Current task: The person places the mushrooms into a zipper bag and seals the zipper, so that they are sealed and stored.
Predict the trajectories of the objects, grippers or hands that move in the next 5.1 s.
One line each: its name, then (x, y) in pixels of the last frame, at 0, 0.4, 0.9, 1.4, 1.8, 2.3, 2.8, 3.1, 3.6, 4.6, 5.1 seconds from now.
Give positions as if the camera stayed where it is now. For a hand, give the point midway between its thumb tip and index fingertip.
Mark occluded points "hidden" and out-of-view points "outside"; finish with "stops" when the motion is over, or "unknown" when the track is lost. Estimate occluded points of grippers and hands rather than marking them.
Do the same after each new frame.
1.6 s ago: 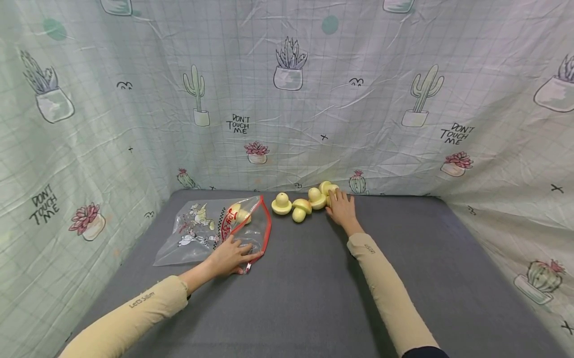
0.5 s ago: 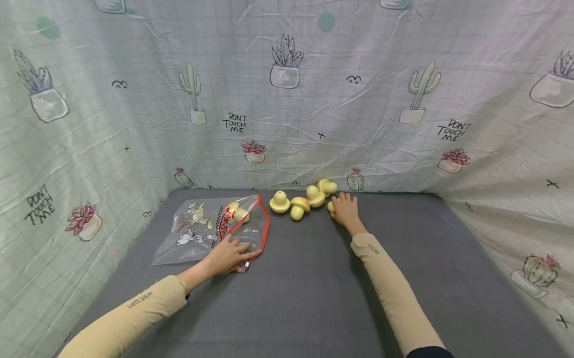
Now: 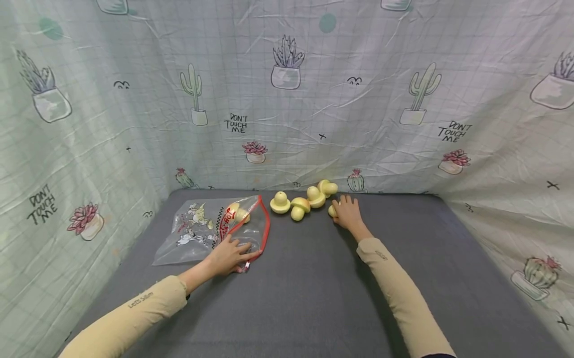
yellow toy mushroom: (334, 211) (334, 211) (334, 213) (336, 214) (335, 215) (330, 216) (320, 218) (315, 217) (308, 221) (287, 221) (274, 221)
right hand: (333, 212) (333, 212) (330, 212) (332, 213) (331, 216) (326, 218) (319, 220) (313, 221) (308, 226) (290, 224) (277, 223)

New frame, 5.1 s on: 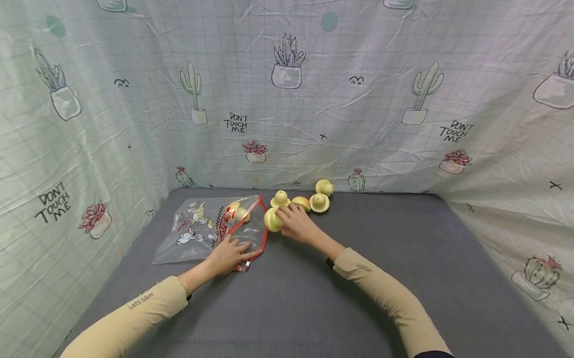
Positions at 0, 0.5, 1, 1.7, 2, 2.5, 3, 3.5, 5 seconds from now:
yellow toy mushroom: (274, 220) (264, 220) (260, 219) (259, 219) (258, 220) (256, 221) (260, 220) (258, 219) (253, 217)
right hand: (277, 222) (267, 221) (264, 218) (262, 219) (260, 221) (260, 224) (266, 230) (264, 230) (256, 231)

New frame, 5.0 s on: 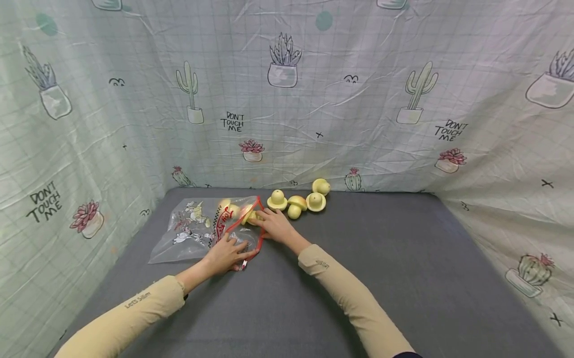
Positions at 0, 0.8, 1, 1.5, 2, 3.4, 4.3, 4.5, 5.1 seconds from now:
yellow toy mushroom: (249, 216) (245, 214) (245, 215) (244, 214) (241, 214) stops
right hand: (252, 230) (253, 229) (253, 228) (255, 230) (252, 229) (252, 229) (264, 225) (269, 221) (284, 216)

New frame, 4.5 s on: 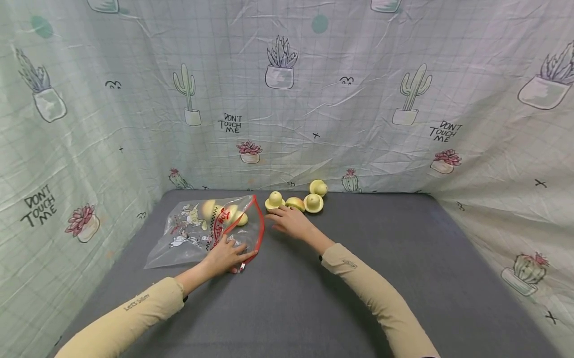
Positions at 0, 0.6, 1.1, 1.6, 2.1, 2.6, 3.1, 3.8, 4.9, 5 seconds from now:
right hand: (267, 223) (282, 217) (295, 214) (305, 208) (305, 203) (306, 203) (309, 202) (314, 205) (320, 207) (320, 207)

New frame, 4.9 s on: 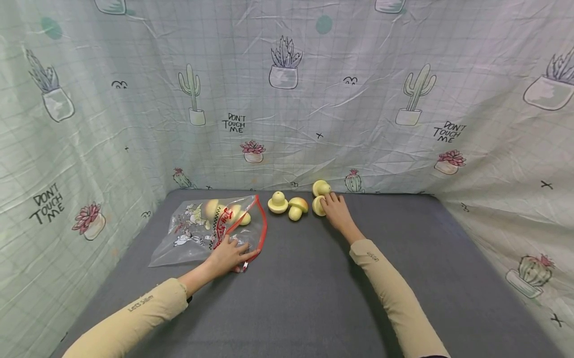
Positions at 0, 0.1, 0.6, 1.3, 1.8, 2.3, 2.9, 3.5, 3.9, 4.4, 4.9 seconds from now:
yellow toy mushroom: (319, 206) (319, 206) (317, 208) (312, 211) (306, 215) (296, 218) (287, 218) (276, 220) (271, 219) (265, 220) (262, 223)
right hand: (323, 207) (323, 208) (322, 207) (318, 212) (311, 216) (300, 219) (291, 220) (281, 220) (276, 220) (269, 221) (266, 223)

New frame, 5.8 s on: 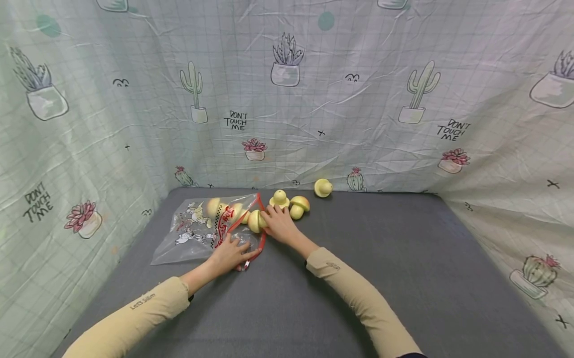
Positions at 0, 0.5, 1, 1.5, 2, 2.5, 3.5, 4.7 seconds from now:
yellow toy mushroom: (257, 221) (254, 222) (255, 222) (256, 223) (255, 222) (252, 222) (249, 220) (244, 219)
right hand: (261, 222) (259, 223) (260, 223) (263, 229) (263, 229) (261, 229) (257, 229) (251, 231)

